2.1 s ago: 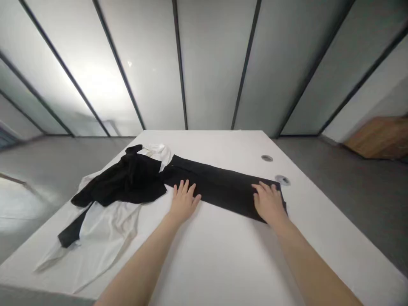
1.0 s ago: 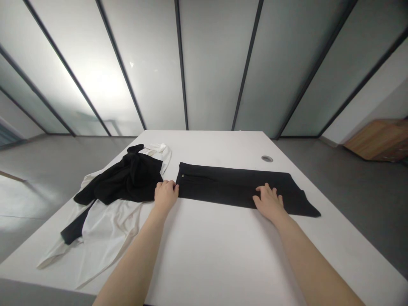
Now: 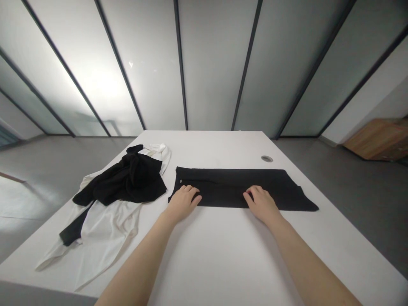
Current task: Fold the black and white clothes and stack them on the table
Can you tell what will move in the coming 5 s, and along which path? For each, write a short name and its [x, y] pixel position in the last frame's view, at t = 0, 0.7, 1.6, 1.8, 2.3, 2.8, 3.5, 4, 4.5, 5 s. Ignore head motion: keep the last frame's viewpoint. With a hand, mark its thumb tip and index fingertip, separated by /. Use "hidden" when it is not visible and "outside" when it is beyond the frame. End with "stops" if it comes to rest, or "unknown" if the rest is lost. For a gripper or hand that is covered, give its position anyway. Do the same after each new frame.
black trousers: [233, 188] [233, 188] [234, 188] [235, 188] [233, 188] [231, 187] [231, 187] [233, 185] [255, 178] [205, 183]
left hand: [199, 197]/[199, 194] [199, 198]/[198, 185] [180, 186]/[174, 180] [180, 186]/[178, 179] [191, 192]/[194, 186] [196, 195]/[191, 182] [197, 196]/[194, 187] [198, 199]/[194, 193] [202, 200]/[199, 195] [202, 198]/[200, 190]
right hand: [246, 194]/[247, 195] [247, 192]/[248, 183] [257, 191]/[262, 184] [257, 191]/[262, 183] [246, 194]/[247, 183] [242, 197]/[240, 188] [257, 189]/[257, 183] [248, 197]/[246, 190] [259, 190]/[263, 185] [231, 212]/[223, 206]

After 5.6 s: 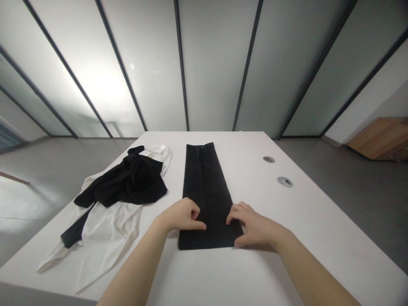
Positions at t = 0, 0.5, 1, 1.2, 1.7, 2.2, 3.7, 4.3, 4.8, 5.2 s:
black trousers: [205, 181] [205, 163] [207, 167] [207, 168] [207, 168] [209, 184] [208, 182] [208, 192] stops
left hand: [203, 227]/[192, 222] [199, 208]/[200, 193] [183, 205]/[192, 202] [186, 197]/[193, 192] [188, 205]/[193, 202] [194, 216]/[193, 216] [194, 196]/[187, 192] [187, 215]/[200, 217] [206, 218]/[208, 214] [205, 228]/[202, 232]
right hand: [236, 245]/[228, 227] [231, 213]/[225, 200] [236, 209]/[227, 207] [234, 206]/[226, 206] [236, 207]/[227, 205] [234, 218]/[230, 219] [236, 198]/[236, 195] [245, 218]/[233, 216] [222, 230]/[213, 221] [219, 233]/[211, 226]

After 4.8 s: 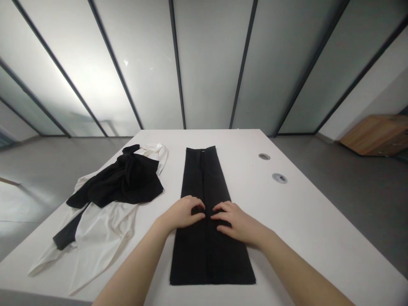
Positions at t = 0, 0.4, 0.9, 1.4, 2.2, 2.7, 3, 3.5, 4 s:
black trousers: [205, 192] [205, 192] [205, 193] [207, 194] [208, 191] [218, 189] [221, 190] [216, 201] [216, 201]
left hand: [203, 216]/[204, 212] [202, 225]/[198, 229] [207, 222]/[201, 228] [208, 213]/[204, 196] [203, 200]/[203, 189] [210, 209]/[207, 194] [214, 214]/[209, 199] [209, 212]/[206, 196] [205, 209]/[199, 192]
right hand: [218, 227]/[210, 218] [216, 230]/[208, 223] [216, 229]/[208, 223] [217, 223]/[209, 210] [215, 212]/[209, 200] [219, 204]/[216, 191] [223, 202]/[220, 192] [218, 210]/[211, 200] [208, 194]/[199, 185]

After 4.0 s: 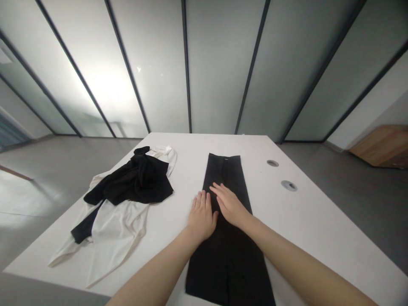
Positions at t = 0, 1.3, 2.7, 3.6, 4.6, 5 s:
black trousers: [226, 206] [224, 185] [224, 198] [216, 241] [216, 254] [217, 250]
left hand: [214, 212]/[208, 195] [235, 236]/[225, 206] [245, 269]/[230, 262] [210, 201]/[209, 194] [195, 187]/[201, 192] [196, 187]/[201, 188]
right hand: [218, 198]/[209, 188] [218, 168]/[220, 163] [224, 181]/[227, 172] [227, 206]/[221, 199] [229, 209]/[235, 217] [236, 193]/[227, 194]

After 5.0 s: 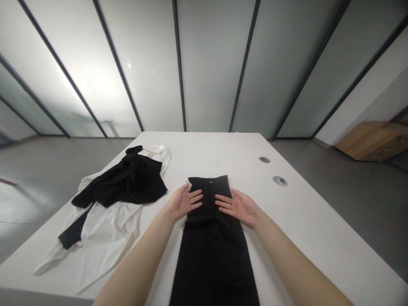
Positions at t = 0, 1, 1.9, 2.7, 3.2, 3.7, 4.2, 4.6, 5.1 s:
black trousers: [212, 247] [215, 248] [214, 249] [218, 240] [218, 241] [220, 243] [213, 208] [212, 204] [209, 184]
left hand: [190, 185]/[195, 186] [202, 195]/[201, 192] unknown
right hand: [229, 190]/[221, 191] [228, 201]/[224, 194] [229, 213]/[222, 211] [232, 190]/[232, 178] [228, 213]/[219, 197] [234, 222]/[221, 210] [228, 196]/[224, 188] [230, 213]/[225, 206] [226, 196]/[225, 189]

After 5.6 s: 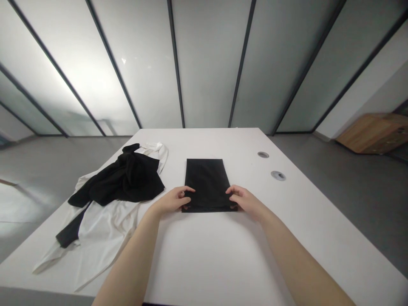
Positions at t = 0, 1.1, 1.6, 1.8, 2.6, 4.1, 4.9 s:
black trousers: [207, 184] [207, 186] [206, 196] [210, 205] [209, 232] [212, 243] [212, 242]
left hand: [192, 200]/[195, 193] [194, 217]/[195, 210] [205, 203]/[204, 190] [206, 200]/[206, 197] [201, 194]/[202, 190] [197, 196]/[191, 185] [185, 192]/[187, 192]
right hand: [229, 198]/[227, 195] [221, 205]/[219, 204] [212, 210]/[209, 197] [214, 201]/[213, 206] [214, 197]/[209, 197] [222, 197]/[223, 187] [230, 193]/[229, 193]

